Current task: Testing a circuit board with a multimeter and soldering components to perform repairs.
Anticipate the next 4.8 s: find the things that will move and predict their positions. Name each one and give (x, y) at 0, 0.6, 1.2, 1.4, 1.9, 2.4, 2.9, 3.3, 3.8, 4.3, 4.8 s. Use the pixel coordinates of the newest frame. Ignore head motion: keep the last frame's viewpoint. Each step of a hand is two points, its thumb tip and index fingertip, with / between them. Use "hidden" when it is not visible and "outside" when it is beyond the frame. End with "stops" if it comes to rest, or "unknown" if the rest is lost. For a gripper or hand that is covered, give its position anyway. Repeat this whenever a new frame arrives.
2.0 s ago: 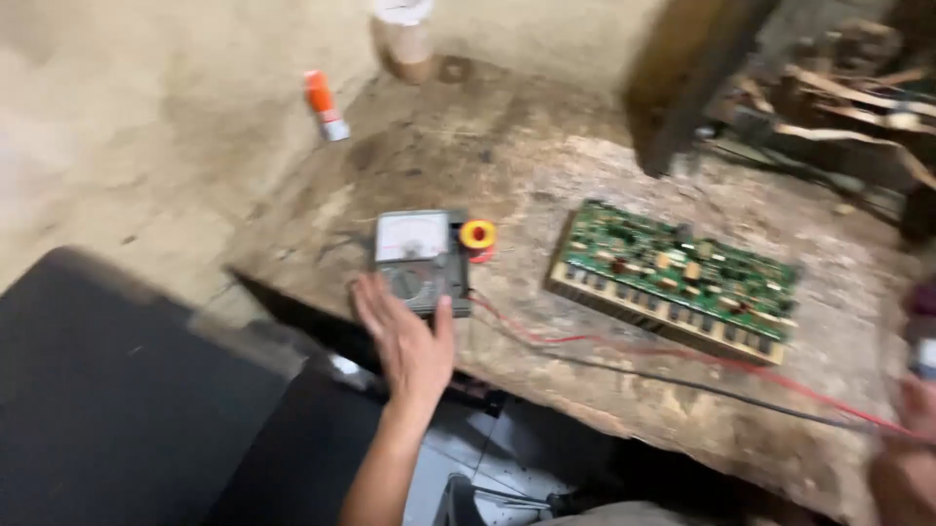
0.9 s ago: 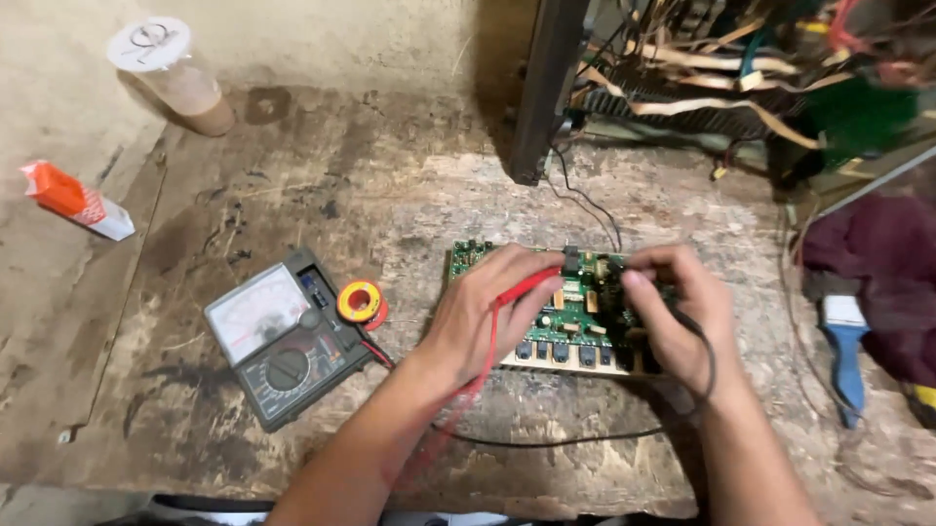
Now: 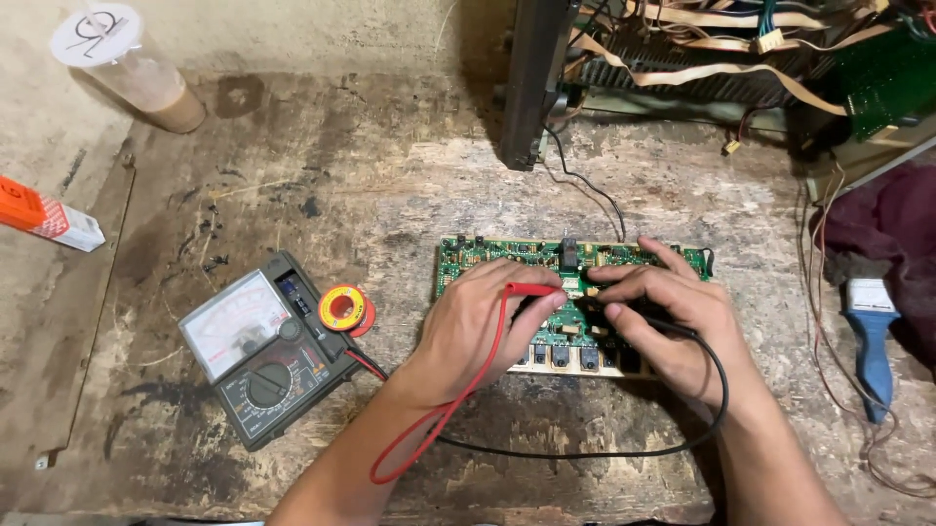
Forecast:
black multimeter probe: (648, 317) (643, 319) (655, 317) (657, 322) (663, 310) (664, 305) (668, 304) (667, 309) (652, 323) stops
right hand: (608, 310)/(605, 306) (601, 312)/(599, 311) (607, 306)/(605, 306) (609, 308)/(608, 309) (614, 304)/(611, 304) (616, 294)/(616, 299) (619, 294)/(620, 300) (619, 300)/(618, 307) (606, 312)/(604, 311) stops

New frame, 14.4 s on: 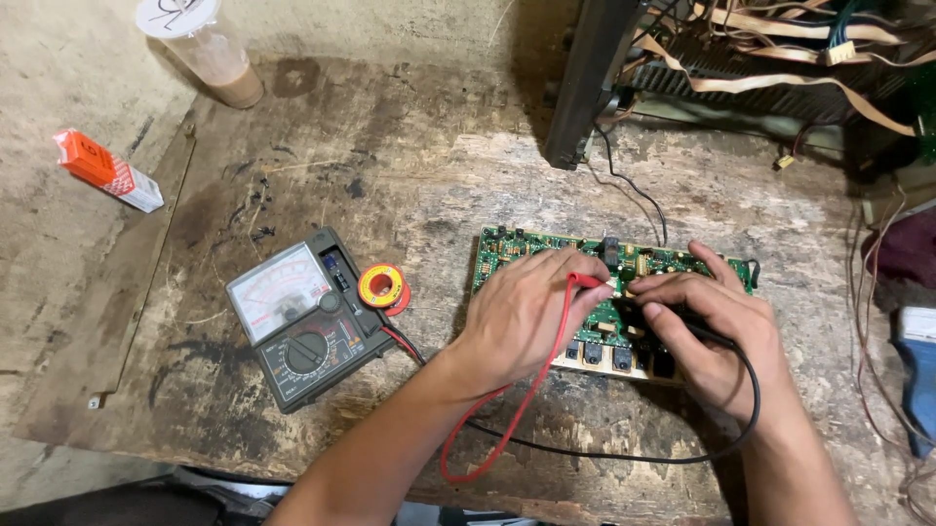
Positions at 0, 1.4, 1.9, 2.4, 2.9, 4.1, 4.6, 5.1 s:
red multimeter probe: (588, 281) (603, 239) (611, 240) (611, 239) (596, 236) (601, 250) stops
black multimeter probe: (693, 327) (693, 326) (701, 323) (701, 325) (704, 327) (701, 327) (714, 331) (709, 335)
left hand: (605, 288)/(599, 277) (614, 268)/(601, 268) (617, 273)/(601, 278) (613, 273)/(593, 285) (611, 268)/(596, 272) (619, 277)/(605, 275) (613, 282)/(585, 294) (615, 279)/(598, 289)

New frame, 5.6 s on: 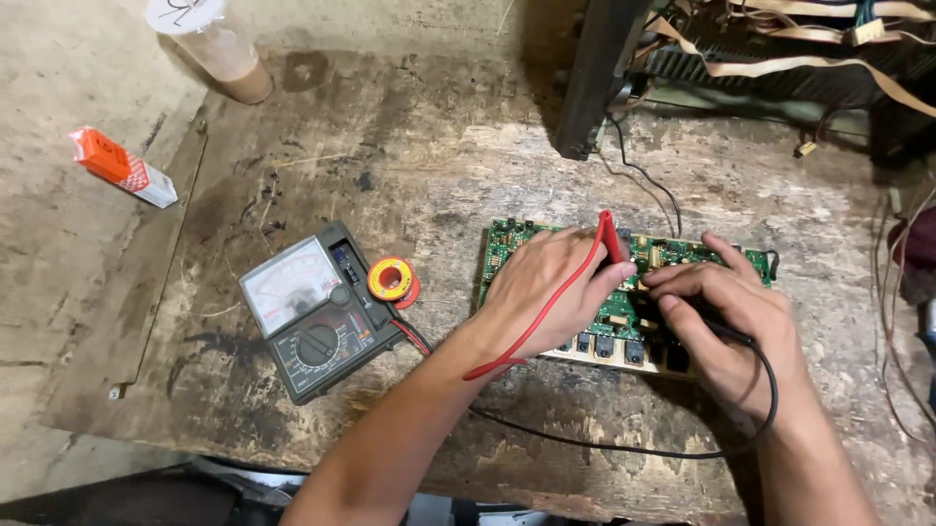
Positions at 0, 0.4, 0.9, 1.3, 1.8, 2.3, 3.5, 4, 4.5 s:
red multimeter probe: (611, 240) (622, 235) (610, 240) (553, 218) (553, 212) (546, 204) (459, 174) (462, 178) (451, 173)
black multimeter probe: (712, 323) (720, 323) (731, 314) (699, 344) (675, 347) (654, 350) (653, 350) (658, 349) (648, 362)
left hand: (629, 266)/(621, 260) (631, 269)/(612, 267) (627, 263)/(613, 263) (583, 235)/(578, 240) (575, 232)/(568, 237) (568, 227)/(561, 227) (492, 174)/(499, 177) (498, 176)/(505, 178) (486, 171)/(493, 172)
right hand: (667, 301)/(657, 301) (669, 293)/(662, 304) (681, 289)/(679, 277) (658, 334)/(650, 326) (631, 335)/(626, 343) (613, 343)/(609, 341) (614, 344)/(608, 345) (618, 342)/(609, 342) (605, 355)/(595, 351)

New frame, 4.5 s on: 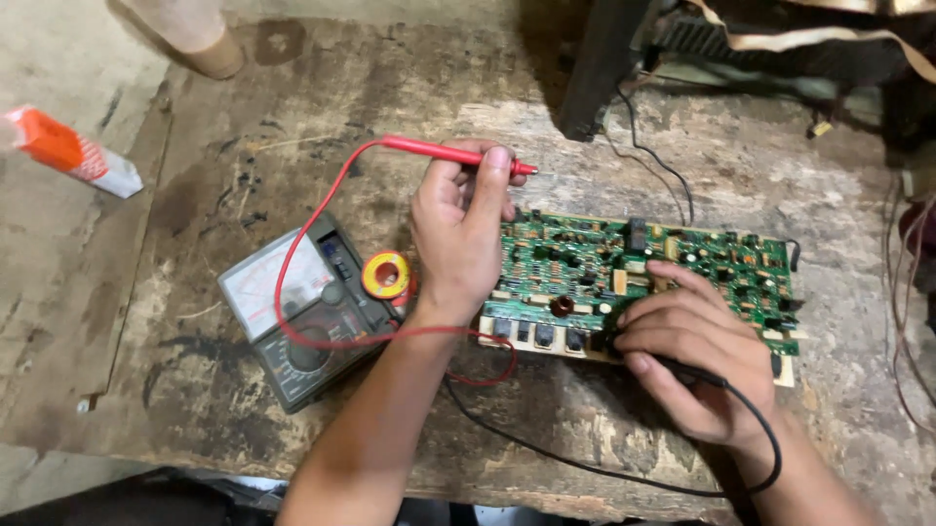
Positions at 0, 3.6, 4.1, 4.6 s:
red multimeter probe: (456, 155) (699, 461) stops
yellow and red solder spool: (388, 276) (388, 276) (385, 275) (657, 297)
orange-handled soldering iron: hidden hidden outside (875, 331)
green circuit board with heatsink: (641, 295) (684, 232) (678, 227) (678, 227)
left hand: (499, 153)/(505, 155) (641, 308)/(536, 227) (428, 293)/(367, 275) (707, 332)/(676, 281)
right hand: (633, 360)/(618, 354) outside outside (806, 396)/(848, 354)

